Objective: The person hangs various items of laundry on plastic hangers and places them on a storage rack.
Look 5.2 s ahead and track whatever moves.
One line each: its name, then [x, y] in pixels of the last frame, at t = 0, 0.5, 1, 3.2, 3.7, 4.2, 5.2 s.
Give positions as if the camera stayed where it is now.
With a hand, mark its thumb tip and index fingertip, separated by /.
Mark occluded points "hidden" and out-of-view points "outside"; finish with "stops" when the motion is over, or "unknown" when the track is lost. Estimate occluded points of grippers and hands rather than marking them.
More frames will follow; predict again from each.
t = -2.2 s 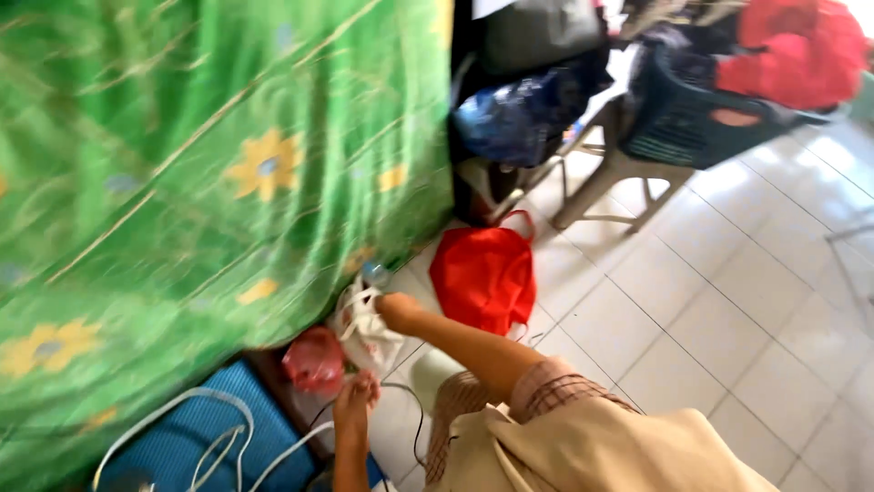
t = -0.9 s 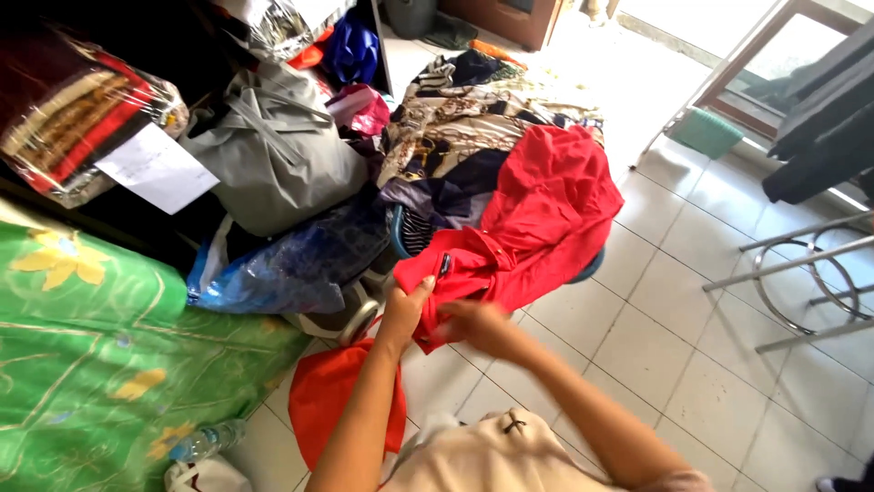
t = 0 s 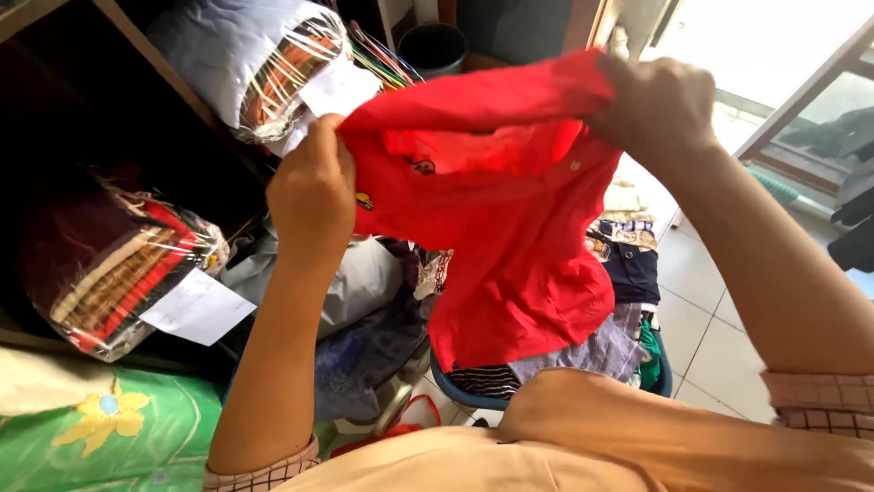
red polo shirt: [505, 219] [570, 290] [704, 276] hidden hidden hidden [669, 284]
bunch of colorful hangers: [382, 57] [382, 57] [382, 57] [357, 35] [381, 17] [402, 19] [589, 177]
yellow-orange plastic hanger: hidden hidden hidden hidden hidden [388, 80] [530, 235]
left hand: [345, 144]/[341, 125] [536, 354]/[540, 339] [550, 440]/[538, 423] unknown
right hand: [573, 113]/[611, 84] [575, 344]/[558, 295] [639, 205]/[654, 176] [387, 110]/[390, 81] [398, 94]/[396, 91] [424, 102]/[418, 100] [629, 184]/[592, 206]

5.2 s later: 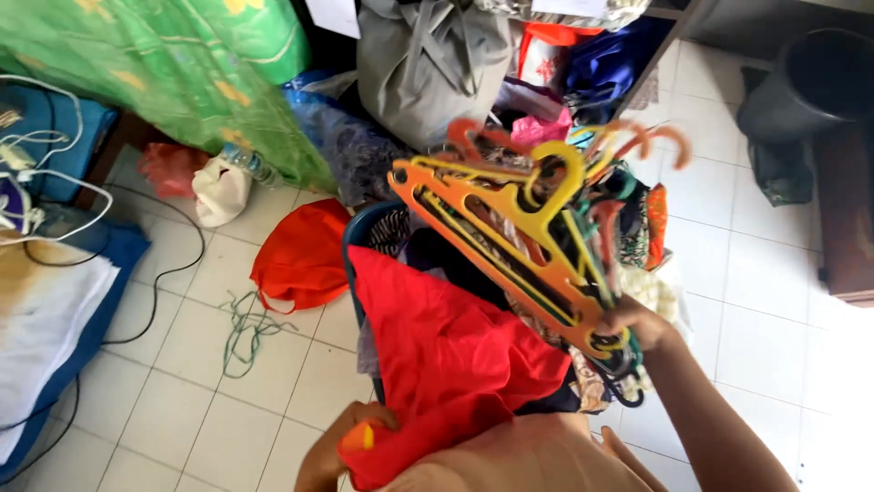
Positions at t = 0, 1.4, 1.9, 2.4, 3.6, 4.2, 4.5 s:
red polo shirt: [444, 362] hidden hidden hidden [443, 437] outside outside
bunch of colorful hangers: [539, 246] [463, 139] [463, 140] [463, 144] [478, 196] stops
yellow-orange plastic hanger: [505, 246] [432, 138] [435, 131] [440, 129] [577, 280] [848, 338] [832, 378]
right hand: [609, 333]/[573, 306] [459, 213]/[489, 210] [481, 204]/[495, 205] [477, 182]/[494, 181] [550, 440]/[567, 383] [686, 452]/[734, 414] [686, 482]/[734, 448]

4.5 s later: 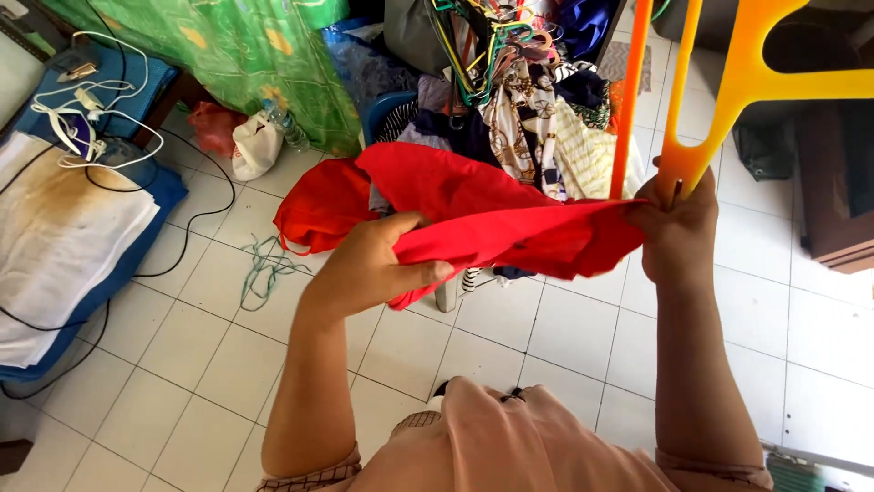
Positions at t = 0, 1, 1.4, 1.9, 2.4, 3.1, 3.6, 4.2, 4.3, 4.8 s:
red polo shirt: [498, 219] [440, 225] [416, 211] [425, 215] [433, 222] [371, 280] [332, 349] [487, 249] [498, 236] [496, 206]
yellow-orange plastic hanger: [710, 75] [511, 308] [483, 292] [469, 274] [498, 230] [375, 291] [393, 275] [495, 210] [512, 192] [506, 163]
left hand: [449, 265]/[427, 240] [434, 219]/[429, 207] [436, 256]/[434, 229] [406, 262]/[390, 234] [411, 253]/[392, 252] [283, 323]/[266, 320] [289, 301]/[270, 286] [406, 222]/[402, 206] [414, 202]/[408, 184] [463, 174]/[439, 144]
right hand: [627, 217]/[658, 169] [577, 364]/[584, 352] [519, 310]/[517, 296] [528, 289]/[534, 284] [473, 310]/[525, 281] [377, 388]/[383, 376] [476, 280]/[464, 267] [610, 195]/[590, 182] [623, 174]/[600, 166] [587, 151]/[584, 154]

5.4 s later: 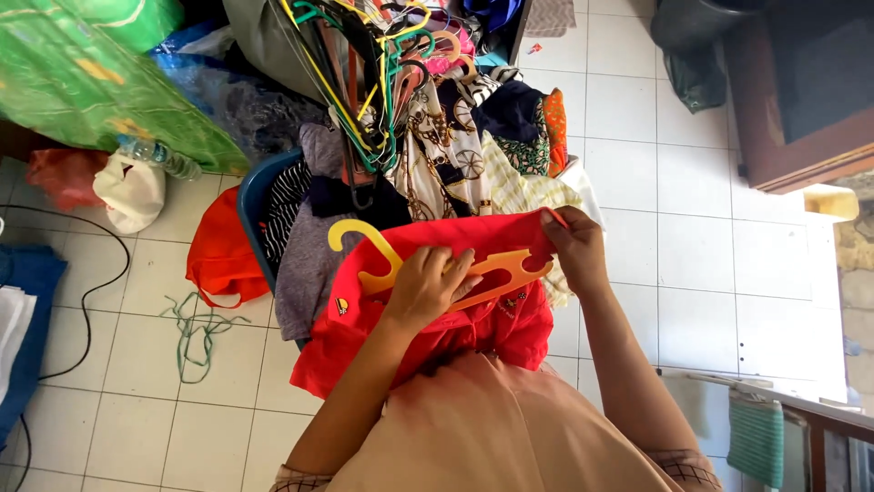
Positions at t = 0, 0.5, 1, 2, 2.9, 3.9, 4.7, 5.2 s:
red polo shirt: [451, 314] [469, 312] [449, 318] [417, 331] [384, 326] [438, 240] [303, 283] [212, 460]
yellow-orange plastic hanger: [444, 271] [428, 277] [385, 273] [415, 299] [480, 247] [595, 142] [428, 173] [249, 333]
left hand: [477, 273]/[469, 248] [474, 284]/[478, 256] [463, 279]/[456, 269] [383, 347]/[340, 331] [272, 347]/[261, 331] [299, 410]/[305, 393] unknown
right hand: [542, 218]/[538, 227] [555, 220]/[559, 230] [475, 286]/[474, 262] [482, 299]/[468, 265] [530, 279]/[540, 255] [606, 224]/[639, 193] [456, 309]/[452, 248] [322, 421]/[306, 371]

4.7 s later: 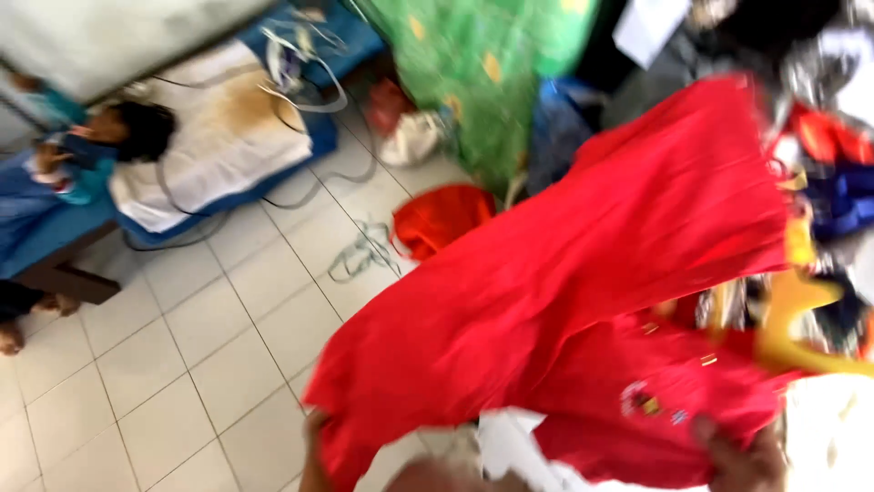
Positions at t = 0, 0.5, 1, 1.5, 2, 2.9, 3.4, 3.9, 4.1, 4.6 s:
red polo shirt: [574, 301] [392, 354] [339, 289] [377, 231] [335, 155] outside outside outside outside outside
yellow-orange plastic hanger: [778, 312] [470, 295] [382, 227] [410, 161] [346, 63] outside outside outside outside outside
right hand: [703, 425]/[735, 377] [472, 402]/[485, 357] [408, 308]/[411, 282] [436, 230]/[443, 208] [374, 127]/[374, 108] outside outside outside outside [363, 113]/[368, 111]

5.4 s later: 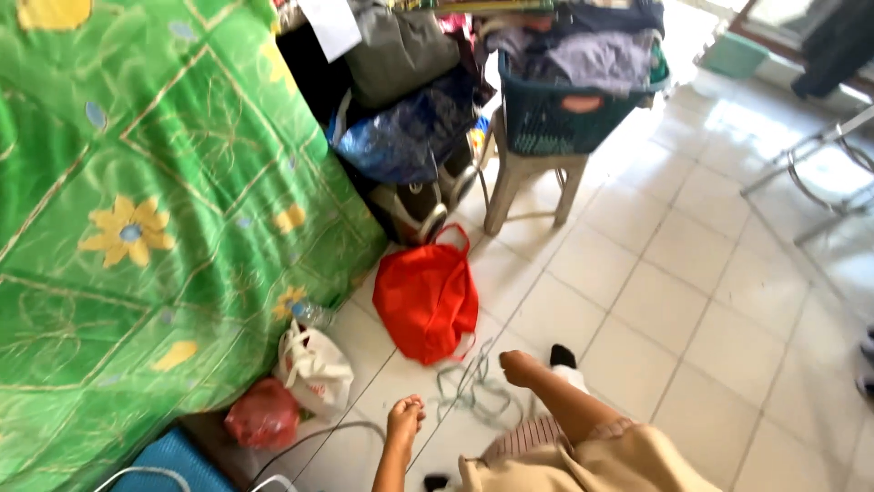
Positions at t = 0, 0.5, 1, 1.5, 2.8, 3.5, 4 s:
navy and cream chain-print garment: [587, 14] [587, 14] [587, 14] [569, 18] [676, 7] [674, 19] [654, 76]
left hand: [419, 401]/[422, 395] [566, 258]/[566, 256] [558, 106]/[557, 100] [550, 52]/[527, 29] [620, 85]/[593, 87] [627, 48]/[620, 40] [623, 116]/[606, 110]
right hand: [508, 371]/[505, 367] [630, 235]/[627, 233] [616, 80]/[614, 76] [572, 60]/[578, 44] [730, 4]/[726, 13] [701, 56]/[685, 64] [625, 83]/[617, 79]

